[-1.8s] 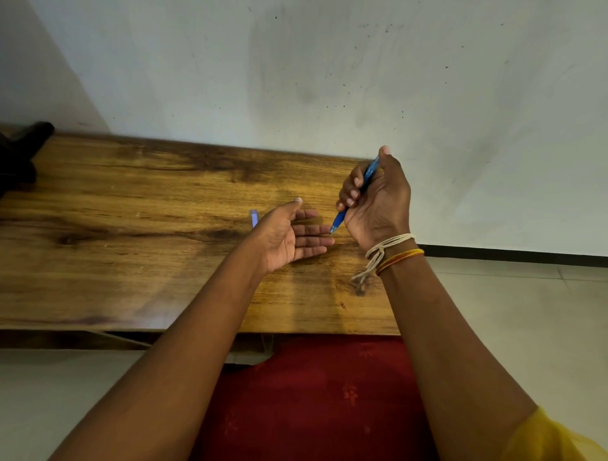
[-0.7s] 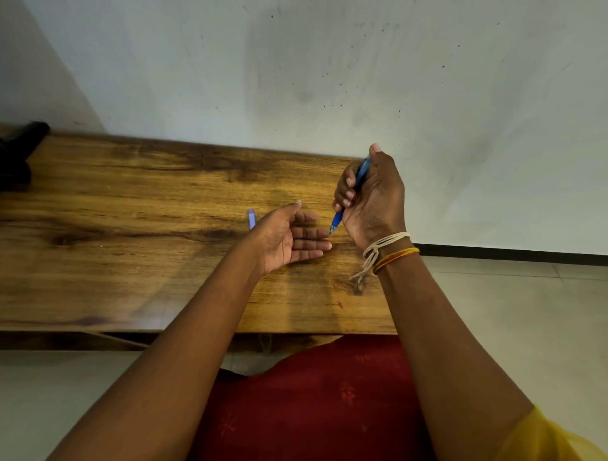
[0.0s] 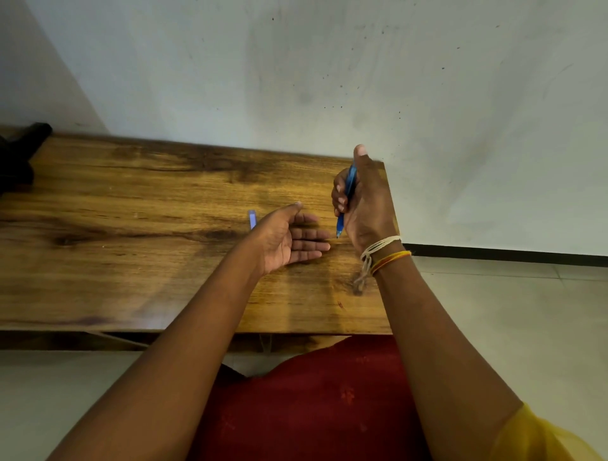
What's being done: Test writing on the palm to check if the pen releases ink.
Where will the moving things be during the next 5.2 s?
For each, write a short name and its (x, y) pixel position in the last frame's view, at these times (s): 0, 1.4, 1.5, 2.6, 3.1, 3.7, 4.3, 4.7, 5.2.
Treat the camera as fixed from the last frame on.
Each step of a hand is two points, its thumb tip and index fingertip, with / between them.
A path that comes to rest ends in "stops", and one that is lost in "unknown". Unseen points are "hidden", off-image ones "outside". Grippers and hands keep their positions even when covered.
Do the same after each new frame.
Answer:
right hand: (356, 149)/(339, 193) (361, 159)/(347, 194) (362, 158)/(347, 193) (377, 156)/(358, 190) (384, 158)/(367, 188) (384, 157)/(365, 186) (382, 156)/(362, 185) (374, 155)/(356, 185) (369, 157)/(352, 189)

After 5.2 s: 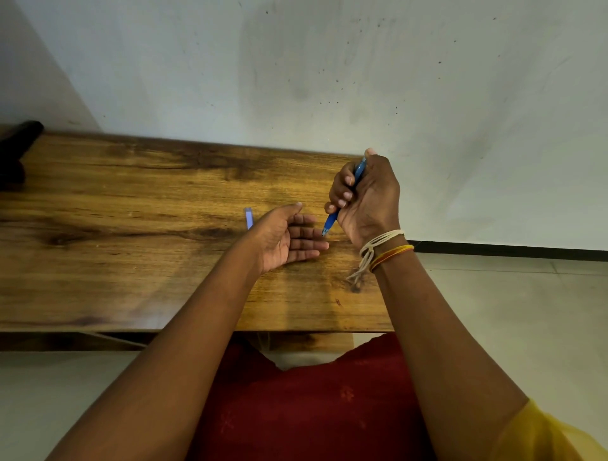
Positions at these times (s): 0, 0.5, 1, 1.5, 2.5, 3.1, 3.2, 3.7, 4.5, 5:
blue click pen: (345, 195) (354, 195) (364, 198) (364, 201) (346, 193) (344, 195) (345, 195) (349, 194) (362, 200) (355, 200)
right hand: (367, 152)/(350, 184) (386, 157)/(363, 183) (400, 168)/(381, 186) (403, 177)/(387, 189) (366, 148)/(351, 185) (359, 151)/(346, 186) (360, 152)/(348, 186) (374, 151)/(355, 182) (396, 164)/(378, 184) (385, 160)/(371, 185)

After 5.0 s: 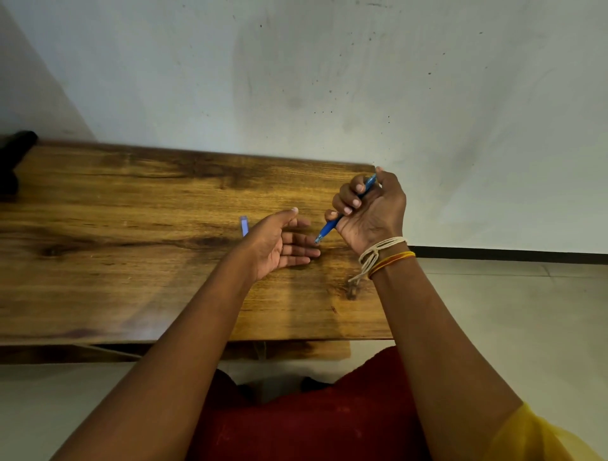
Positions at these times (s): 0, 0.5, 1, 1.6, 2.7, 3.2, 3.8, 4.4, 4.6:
blue click pen: (347, 207) (334, 205) (319, 191) (325, 198) (330, 192) (330, 190) (350, 203) stops
left hand: (297, 210)/(313, 226) (326, 232)/(322, 226) (308, 215)/(315, 212) (293, 202)/(308, 207) (286, 206)/(302, 211) (300, 212)/(305, 211) (309, 223)/(312, 221) (317, 226)/(316, 234) (316, 222)/(314, 231)
right hand: (375, 168)/(362, 192) (340, 174)/(328, 183) (311, 189)/(307, 187) (321, 195)/(341, 150) (330, 186)/(354, 154) (331, 186)/(358, 148) (385, 171)/(367, 197) (390, 174)/(375, 200) (392, 174)/(374, 200)

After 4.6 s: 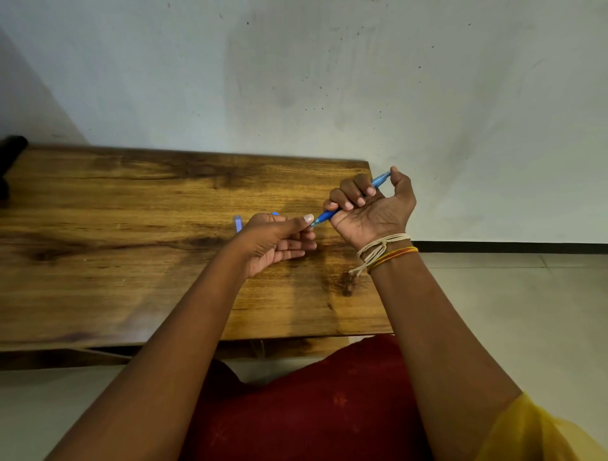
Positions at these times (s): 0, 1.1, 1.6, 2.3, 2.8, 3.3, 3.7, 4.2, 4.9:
blue click pen: (351, 200) (355, 205) stops
left hand: (313, 220)/(312, 229) (324, 240)/(328, 249) (323, 232)/(325, 245) (319, 223)/(324, 248) (318, 223)/(322, 248) (319, 227)/(323, 249) (319, 226)/(323, 249) (320, 230)/(323, 249) (320, 225)/(322, 248)

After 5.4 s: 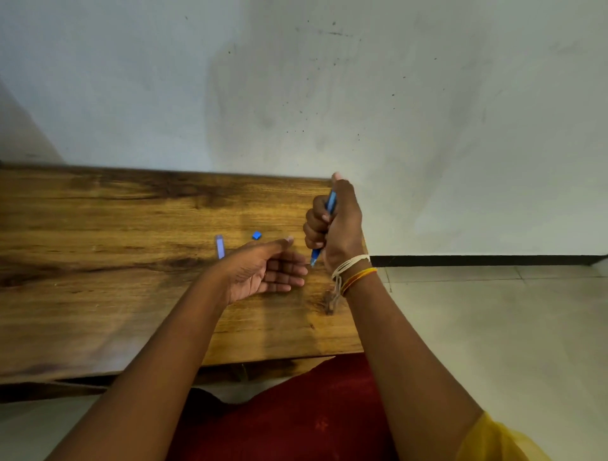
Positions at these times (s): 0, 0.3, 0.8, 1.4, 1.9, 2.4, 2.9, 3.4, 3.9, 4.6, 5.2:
left hand: (294, 239)/(306, 263) (289, 234)/(302, 258) (283, 232)/(300, 258) (281, 233)/(299, 257) (282, 234)/(298, 259) (282, 235)/(298, 260) (281, 235)/(298, 260) (281, 235)/(297, 259) (284, 235)/(299, 260) (294, 252)/(296, 254) (294, 252)/(297, 255)
right hand: (338, 176)/(332, 217) (300, 200)/(304, 208) (329, 178)/(321, 212) (344, 178)/(331, 210) (339, 177)/(327, 210) (348, 179)/(333, 211) (349, 180)/(336, 212) (343, 182)/(331, 212) (346, 180)/(331, 210) (358, 187)/(344, 213) (357, 188)/(343, 213)

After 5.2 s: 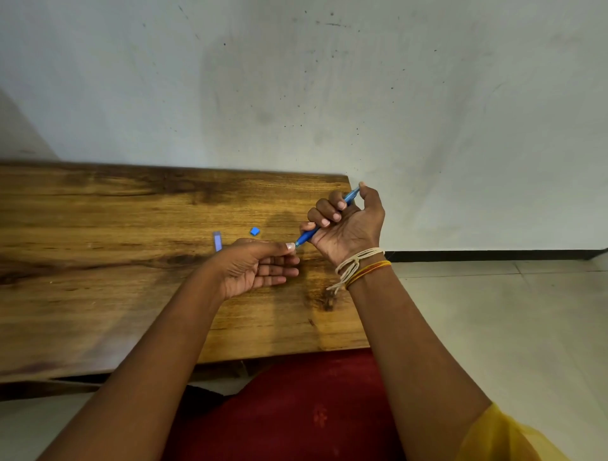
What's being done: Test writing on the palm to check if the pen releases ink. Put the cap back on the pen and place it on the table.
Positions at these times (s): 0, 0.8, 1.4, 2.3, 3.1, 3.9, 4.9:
blue click pen: (328, 217) (332, 222) (333, 222) (330, 222) (332, 224) (331, 222) (311, 239)
left hand: (294, 250)/(297, 253) (293, 247)/(298, 253) (288, 241)/(295, 254) (287, 240)/(295, 255) (288, 239)/(296, 256) (287, 240)/(295, 256) (208, 218)/(209, 225)
right hand: (357, 184)/(343, 210) (365, 191)/(350, 212) (367, 193)/(352, 213) (364, 191)/(350, 212) (364, 194)/(352, 213) (365, 192)/(348, 209) (301, 224)/(312, 235)

